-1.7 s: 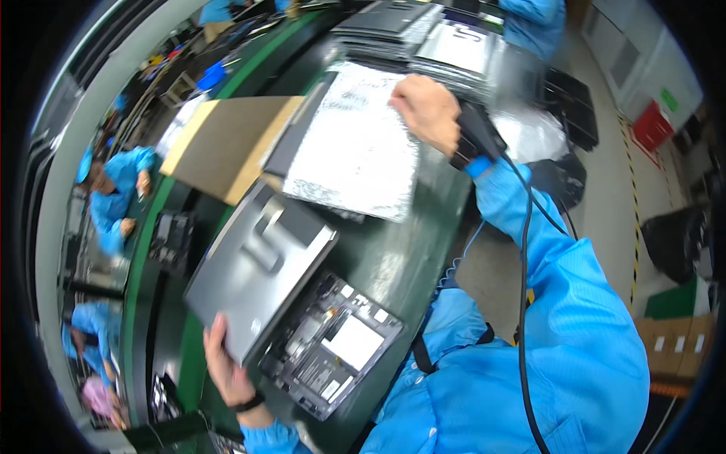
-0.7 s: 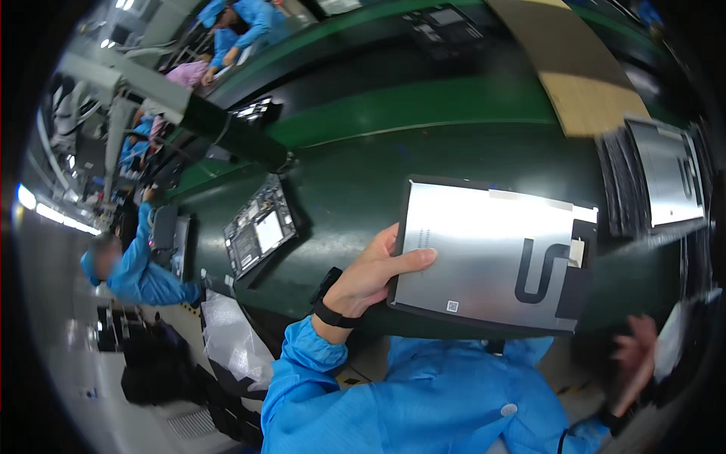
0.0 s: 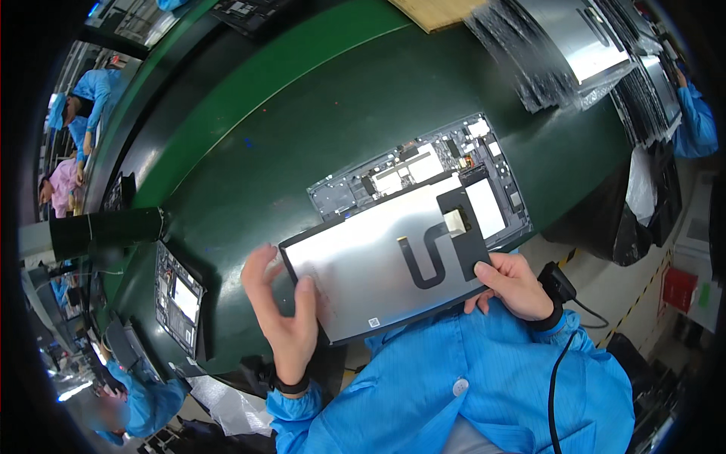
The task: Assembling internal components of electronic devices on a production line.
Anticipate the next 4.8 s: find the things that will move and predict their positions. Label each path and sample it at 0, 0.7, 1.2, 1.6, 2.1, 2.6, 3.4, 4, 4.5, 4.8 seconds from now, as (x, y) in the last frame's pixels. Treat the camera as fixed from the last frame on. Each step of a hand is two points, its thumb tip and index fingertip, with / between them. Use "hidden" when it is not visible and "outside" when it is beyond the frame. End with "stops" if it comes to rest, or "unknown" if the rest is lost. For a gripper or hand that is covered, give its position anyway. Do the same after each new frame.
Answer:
silver display panel with flex cable: (383, 261) (386, 266) (386, 273) (385, 269) (377, 279) stops
left hand: (319, 282)/(297, 250) (427, 276)/(440, 241) (397, 231)/(395, 238) (395, 239)/(386, 210) (385, 204)/(383, 186) (381, 206)/(382, 195) (379, 237)/(392, 206) (377, 234)/(387, 206) (376, 233)/(388, 204) (377, 232)/(391, 200)
right hand: (478, 264)/(462, 278) (495, 240)/(497, 207) (456, 240)/(444, 233) (429, 236)/(423, 221) (422, 234)/(409, 212) (422, 235)/(410, 210) (418, 231)/(406, 205) (414, 232)/(398, 208) (414, 230)/(398, 205) (419, 236)/(402, 212)

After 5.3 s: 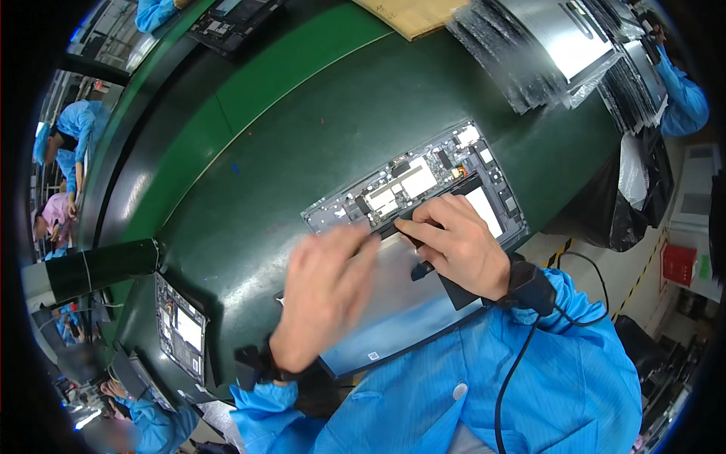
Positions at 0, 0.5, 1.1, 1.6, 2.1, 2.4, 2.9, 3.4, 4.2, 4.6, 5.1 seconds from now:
silver display panel with flex cable: (383, 300) (369, 309) (134, 198) (121, 211) stops
open tablet chassis with circuit board: (417, 204) (412, 206) (159, 137) (138, 161) stops
open tablet chassis with circuit board: (235, 20) (235, 20) (235, 20) (229, 20) (248, 10) (329, 157) (412, 223) (406, 228) (375, 212) (412, 231) (415, 221)
left hand: (372, 282)/(380, 249) (410, 344)/(399, 288) (166, 205)/(158, 175) (213, 61)/(207, 65) (216, 37)/(216, 39) (243, 141)/(258, 131) (336, 191)/(332, 170) (329, 201)/(324, 170) (322, 186)/(308, 155) (344, 197)/(339, 165) (412, 214)/(434, 178)
right hand: (419, 248)/(406, 223) (508, 208)/(498, 186) (192, 117)/(208, 101) (302, 48)/(302, 28) (330, 33)/(331, 20) (438, 88)/(409, 89) (471, 187)/(468, 167) (402, 174)/(407, 168) (379, 152)/(387, 138) (420, 171)/(420, 167) (456, 175)/(459, 174)

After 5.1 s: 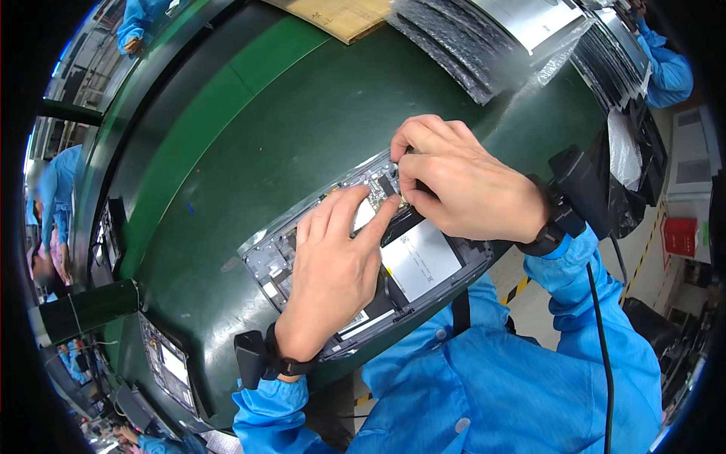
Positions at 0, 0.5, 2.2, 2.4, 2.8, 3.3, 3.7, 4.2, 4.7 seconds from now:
open tablet chassis with circuit board: (369, 252) (368, 250) (388, 207) stops
silver display panel with flex cable: (528, 17) (528, 17) outside outside (287, 134) (311, 232) (379, 298) (379, 274) (391, 281)
bubble wrap sheet: hidden hidden (520, 47) (516, 10) (659, 138) (588, 124) (625, 151) stops
left hand: (368, 243)/(388, 200) (361, 230)/(388, 197) outside/(423, 10) (317, 2)/(337, 8) (156, 207)/(182, 185) (198, 320)/(211, 287) (296, 347)/(280, 320) (369, 327)/(366, 287) (433, 280)/(440, 247)
right hand: (415, 193)/(419, 191) (409, 192)/(380, 131) (557, 2)/(552, 12) (548, 19)/(561, 23) (648, 154)/(657, 144) (596, 118)/(596, 113) (489, 284)/(460, 279) (477, 267)/(448, 276) (500, 250)/(496, 224)

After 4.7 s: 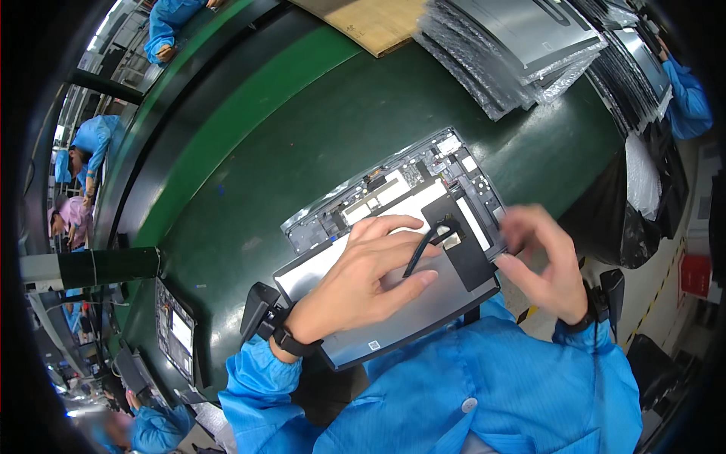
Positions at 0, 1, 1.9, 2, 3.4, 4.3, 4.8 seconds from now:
silver display panel with flex cable: (388, 278) (382, 294) (376, 310) stops
left hand: (425, 281)/(436, 252) (372, 270)/(363, 231) (362, 281)/(366, 255) (362, 281)/(367, 255) unknown
right hand: (493, 261)/(494, 237) (431, 238)/(408, 224) (408, 264)/(379, 238) (408, 264)/(379, 239) (404, 256)/(385, 236) stops

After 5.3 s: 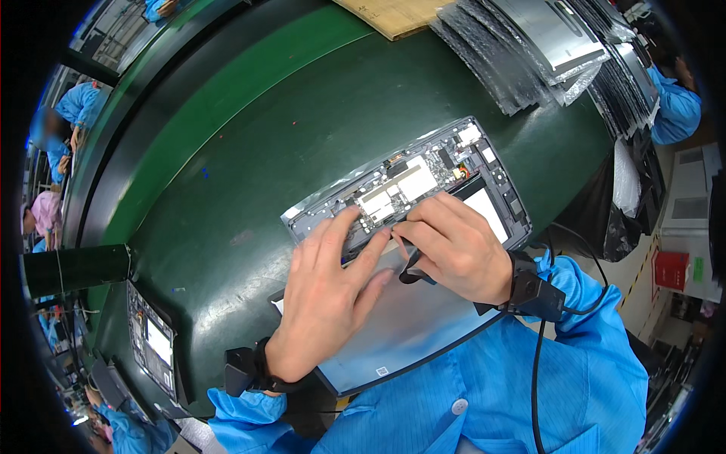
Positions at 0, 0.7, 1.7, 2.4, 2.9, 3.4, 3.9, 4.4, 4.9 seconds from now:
open tablet chassis with circuit board: (408, 207) (408, 207) (408, 207) (408, 207) (408, 207) (408, 207) (408, 207) (430, 180) (252, 80)
silver display panel with flex cable: (391, 312) (387, 314) (372, 310) (370, 315) (370, 322) (373, 308) (389, 310) (319, 360) (191, 164)
left hand: (379, 278)/(384, 233) (375, 267)/(382, 229) (375, 267)/(380, 228) (370, 272)/(381, 233) (376, 264)/(383, 224) (370, 254)/(376, 209) (366, 288)/(374, 252) (418, 354)/(388, 288) (219, 204)/(203, 137)
right hand: (413, 243)/(404, 230) (416, 240)/(405, 226) (428, 248)/(404, 221) (422, 262)/(394, 229) (427, 259)/(397, 226) (428, 276)/(396, 233) (427, 267)/(403, 229) (525, 190)/(514, 173) (319, 52)/(306, 59)

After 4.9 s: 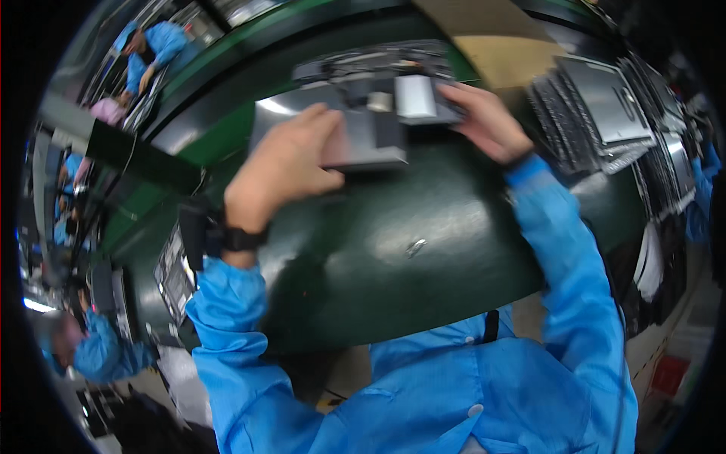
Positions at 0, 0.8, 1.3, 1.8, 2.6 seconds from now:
open tablet chassis with circuit board: (386, 85) (363, 62) (363, 62) hidden hidden
silver display panel with flex cable: (329, 127) (261, 95) (295, 86) hidden hidden
left hand: (328, 171)/(334, 112) (286, 114)/(272, 84) (555, 427)/(587, 410) (557, 387)/(554, 379) (521, 406)/(518, 399)
right hand: (445, 86)/(432, 87) (404, 94)/(404, 69) (458, 96)/(444, 71) (588, 152)/(581, 126) (657, 162)/(652, 130)

